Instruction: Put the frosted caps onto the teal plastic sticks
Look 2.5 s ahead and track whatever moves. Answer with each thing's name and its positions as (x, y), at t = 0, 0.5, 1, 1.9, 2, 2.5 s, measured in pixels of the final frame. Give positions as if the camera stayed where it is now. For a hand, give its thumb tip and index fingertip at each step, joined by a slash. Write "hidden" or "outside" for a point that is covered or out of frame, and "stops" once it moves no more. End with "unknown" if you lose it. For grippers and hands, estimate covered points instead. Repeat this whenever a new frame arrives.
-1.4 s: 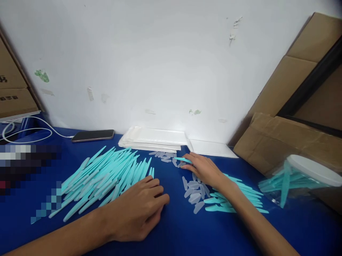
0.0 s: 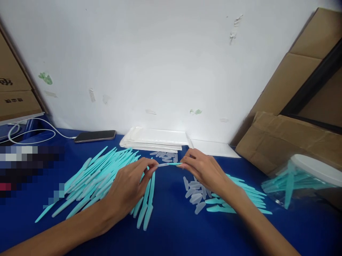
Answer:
teal plastic stick: (176, 164) (169, 171) (169, 172) (168, 173) (169, 174) (155, 172)
frosted cap: (162, 165) (159, 172) (162, 172) (159, 175) hidden hidden
left hand: (156, 169)/(158, 167) (159, 175)/(162, 172) (157, 175)/(161, 174) (160, 179)/(168, 172) (160, 182)/(170, 174) (154, 181)/(159, 182)
right hand: (182, 165)/(182, 167) (175, 173)/(169, 169) (174, 174)/(173, 173) (176, 172)/(178, 174) (175, 172)/(177, 176) (193, 156)/(190, 155)

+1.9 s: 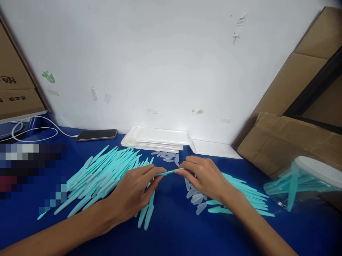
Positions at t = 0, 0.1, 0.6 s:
teal plastic stick: (169, 172) (170, 174) (156, 171)
left hand: (161, 178)/(169, 172) (161, 181)/(171, 174) (155, 181)/(160, 182)
right hand: (177, 171)/(179, 173) (176, 171)/(178, 175) (194, 156)/(191, 155)

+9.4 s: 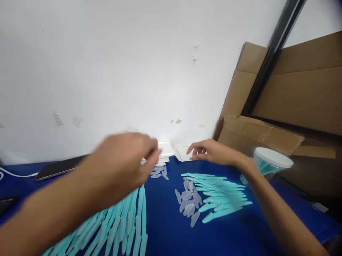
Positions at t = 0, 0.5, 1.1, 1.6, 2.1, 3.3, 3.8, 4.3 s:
teal plastic stick: (198, 175) (203, 176) (201, 170) (165, 181) (162, 183) (159, 196) (163, 197) (165, 208)
frosted cap: hidden hidden hidden (149, 183) (150, 185) (154, 198) hidden hidden
left hand: (154, 154)/(148, 156) (154, 179)/(155, 180) (155, 174)/(155, 176) (142, 190)/(146, 183) (139, 190)/(146, 184) (148, 204)/(156, 195) (152, 211)/(160, 199) (162, 239)/(169, 232)
right hand: (192, 158)/(189, 156) (203, 181)/(198, 175) (195, 170)/(196, 170) (172, 182)/(167, 179) (173, 182)/(168, 179) (168, 196)/(162, 192) (169, 194)/(169, 189) (167, 197)/(163, 194)

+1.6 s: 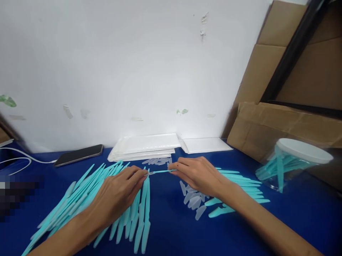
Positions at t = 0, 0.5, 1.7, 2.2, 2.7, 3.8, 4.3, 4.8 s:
teal plastic stick: (167, 171) (164, 173) (160, 186) (164, 187) (166, 198) (151, 196) stops
frosted cap: (151, 173) (152, 175) (156, 187) hidden hidden hidden hidden hidden
teal plastic stick: hidden hidden hidden hidden hidden (193, 167) (187, 158) (175, 169)
left hand: (144, 178)/(148, 173) (141, 179)/(148, 173) (150, 192)/(157, 185) (153, 200)/(161, 189) (162, 228)/(169, 221) (164, 242)/(158, 244) (164, 234)/(160, 238) (163, 227)/(160, 234)
right hand: (174, 173)/(169, 169) (176, 172)/(170, 169) (169, 186)/(165, 182) (171, 184)/(172, 179) (169, 187)/(165, 184) (194, 165)/(196, 167) (196, 158)/(190, 161) (175, 172)/(171, 164)

